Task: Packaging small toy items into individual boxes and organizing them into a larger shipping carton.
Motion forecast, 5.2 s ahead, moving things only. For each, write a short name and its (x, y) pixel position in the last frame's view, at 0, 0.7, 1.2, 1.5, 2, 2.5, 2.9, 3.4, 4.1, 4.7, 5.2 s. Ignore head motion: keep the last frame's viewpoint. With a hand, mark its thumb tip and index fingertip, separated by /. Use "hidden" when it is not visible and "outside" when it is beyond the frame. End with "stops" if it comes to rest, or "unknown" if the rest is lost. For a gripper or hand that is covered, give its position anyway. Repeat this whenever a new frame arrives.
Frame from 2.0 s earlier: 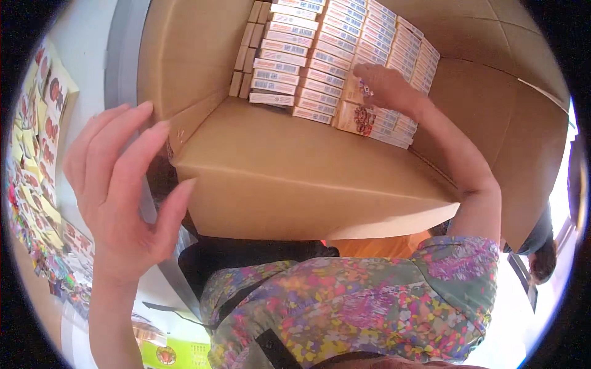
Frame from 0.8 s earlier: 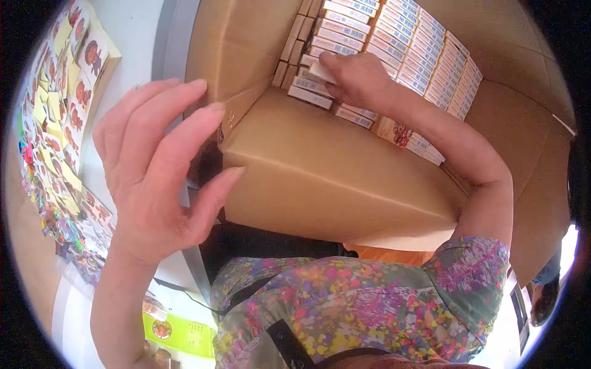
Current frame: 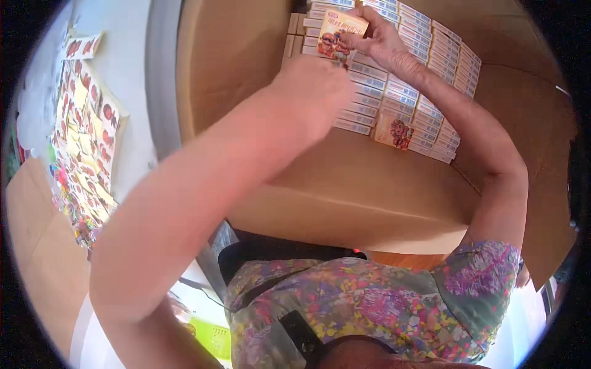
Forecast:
small orange cartoon box: (339, 35) (379, 55) (305, 121) hidden hidden hidden hidden hidden hidden hidden hidden
small orange cartoon box: (394, 131) (394, 131) (394, 131) (394, 131) (394, 131) (394, 131) (394, 131) (394, 131) (393, 130) (363, 78) (338, 74)
left hand: (313, 109)/(322, 103) (310, 104)/(343, 85) (308, 98)/(344, 73) (302, 92)/(339, 73) (211, 148)/(184, 91) (226, 151)/(196, 85) (227, 147)/(200, 82) (217, 139)/(194, 76) (233, 150)/(200, 85) (226, 154)/(194, 84) (241, 143)/(211, 81)
right hand: (342, 37)/(342, 22) (384, 52)/(384, 37) (331, 126)/(312, 115) (310, 122)/(292, 116) (291, 115)/(290, 108) (297, 60)/(312, 53) (304, 16)/(317, 13) (295, 106)/(306, 93) (404, 138)/(397, 116) (373, 85)/(366, 69) (355, 71)/(346, 50)

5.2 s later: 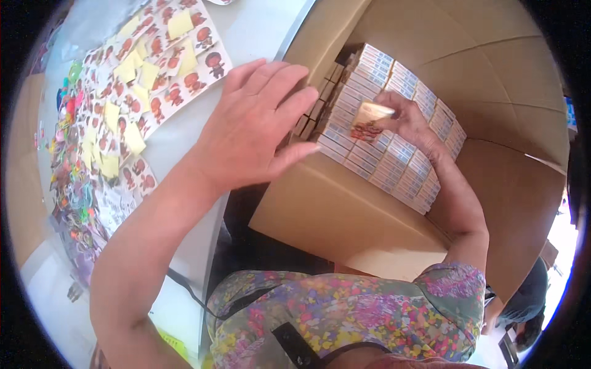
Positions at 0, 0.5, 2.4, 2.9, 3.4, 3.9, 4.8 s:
small orange cartoon box: (369, 122) outside (184, 353) (178, 362) stops
small orange cartoon box: hidden (133, 359) (138, 311) (174, 353) (203, 361) (211, 363) outside
left hand: (310, 148)/(312, 91) (317, 251)/(310, 225) (186, 342)/(178, 342) (181, 346)/(165, 329) (218, 345)/(204, 326) (223, 339)/(190, 330) (211, 342)/(204, 339)
right hand: (376, 123)/(374, 105) (349, 244)/(347, 216) (139, 288)/(120, 277) (170, 322)/(170, 315) (204, 338)/(195, 332) (215, 324)/(202, 315) (220, 335)/(218, 332)

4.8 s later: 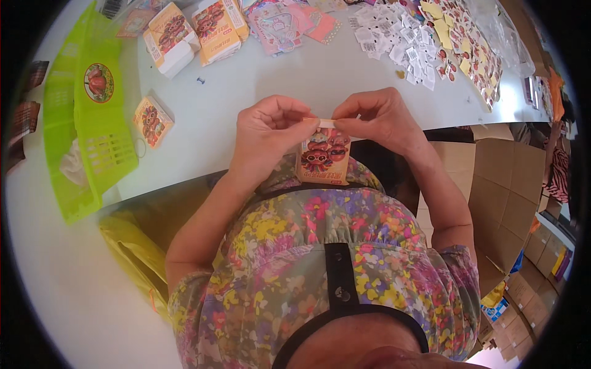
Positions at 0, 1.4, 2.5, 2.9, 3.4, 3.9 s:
small orange cartoon box: (323, 153) (282, 74) (298, 73) (294, 74) (292, 87) (294, 85)
gray printed card packet: hidden hidden (325, 27) (314, 27) (306, 73) (306, 73)
left hand: (313, 123)/(309, 112) (302, 102)/(272, 52) (318, 87)/(282, 52) (313, 86)/(278, 53) (308, 102)/(276, 62) (307, 101)/(281, 63)
right hand: (340, 126)/(336, 123) (358, 25)/(358, 23) (336, 28)/outside (330, 26)/(334, 6) (427, 27)/(434, 21) (443, 47)/(443, 44)

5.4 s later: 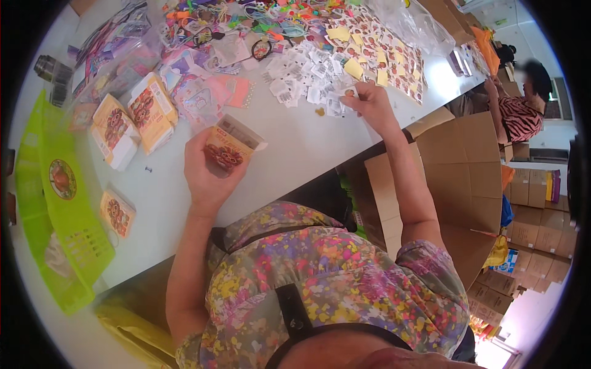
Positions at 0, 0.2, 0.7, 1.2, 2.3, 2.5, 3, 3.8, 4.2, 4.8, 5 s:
small orange cartoon box: (228, 149) (228, 148) (231, 144) (222, 139) (211, 161) (211, 151) (201, 151) (222, 155) (217, 152) (214, 153) (214, 148)
small cartoon character sticker: (350, 94) (329, 99) (226, 122) hidden hidden hidden hidden hidden hidden hidden hidden
pink translucent sticker sheet: hidden hidden (191, 107) (191, 107) (191, 107) (195, 97) (203, 102) (210, 127) stops
small bagged toy trinket: hidden hidden hidden hidden hidden hidden hidden (210, 27) (234, 2) (231, 6) (212, 36)
left hand: (241, 159)/(209, 131) (240, 157)/(208, 130) (243, 154)/(209, 130) (239, 146)/(198, 128) (230, 165)/(190, 151) (231, 160)/(188, 147) (225, 160)/(178, 144) (238, 166)/(199, 144) (237, 166)/(196, 141) (236, 165)/(193, 143) (233, 159)/(193, 141)
right hand: (343, 99)/(350, 102) (319, 103)/(326, 105) (239, 119)/(235, 111) (222, 107)/(217, 104) (220, 127)/(214, 121) (209, 102)/(197, 80) (215, 100)/(207, 75) (222, 28)/(219, 20) (236, 7)/(237, 9) outside/(235, 4) (216, 23)/(211, 33)

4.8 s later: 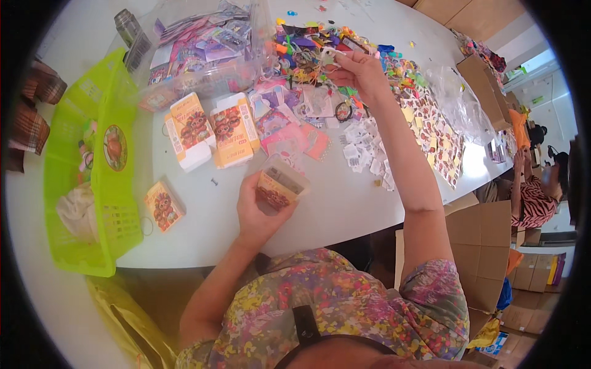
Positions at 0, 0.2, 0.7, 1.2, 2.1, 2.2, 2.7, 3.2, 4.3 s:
small orange cartoon box: (279, 187) (279, 183) (280, 182) (278, 185) (302, 239) (303, 240) (300, 239) (302, 239) (249, 226)
small bagged toy trinket: (330, 60) (319, 90) (288, 163) hidden hidden hidden hidden hidden hidden
left hand: (294, 204)/(263, 171) (293, 198)/(262, 170) (292, 194)/(261, 169) (294, 193)/(263, 169) (297, 247)/(286, 218) (296, 246)/(286, 219) (297, 243)/(286, 218) (293, 224)/(289, 218) (219, 221)/(196, 209)
right hand: (338, 55)/(333, 59) (327, 82)/(318, 87) (295, 164)/(294, 153) (291, 174)/(283, 169) (320, 223)/(319, 204) (321, 225)/(321, 207) (315, 226)/(311, 214) (316, 221)/(314, 215) (263, 219)/(255, 202)

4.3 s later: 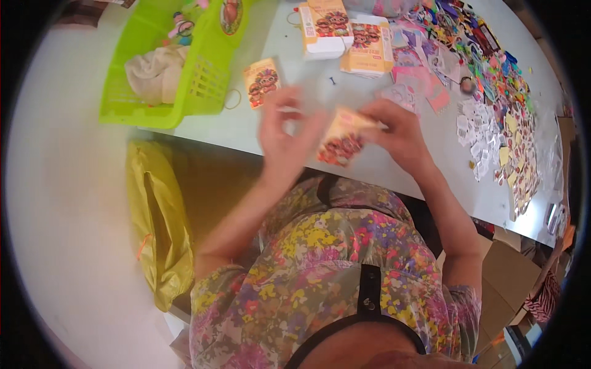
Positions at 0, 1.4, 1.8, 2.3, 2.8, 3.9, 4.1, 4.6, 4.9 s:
small orange cartoon box: (262, 82) (223, 71) stops
small orange cartoon box: (344, 137) (240, 82) stops
small orange cartoon box: (367, 43) (369, 43) (382, 44) (370, 69) (398, 148) (403, 197) (405, 196) (405, 202) (419, 154)
left hand: (321, 117)/(302, 95) (251, 89)/(239, 64) (328, 96)/(328, 79) (357, 77)/(347, 54) (406, 162)/(408, 137) (395, 167)/(395, 161) (399, 162)/(400, 154) (385, 176)/(392, 172) (409, 176)/(421, 127)
right hand: (362, 137)/(361, 117) (377, 67)/(395, 61) (405, 59)/(406, 58) (398, 86)/(396, 90) (409, 151)/(407, 141) (421, 174)/(419, 170) (415, 178)/(414, 176) (408, 196)/(411, 192) (434, 161)/(429, 160)

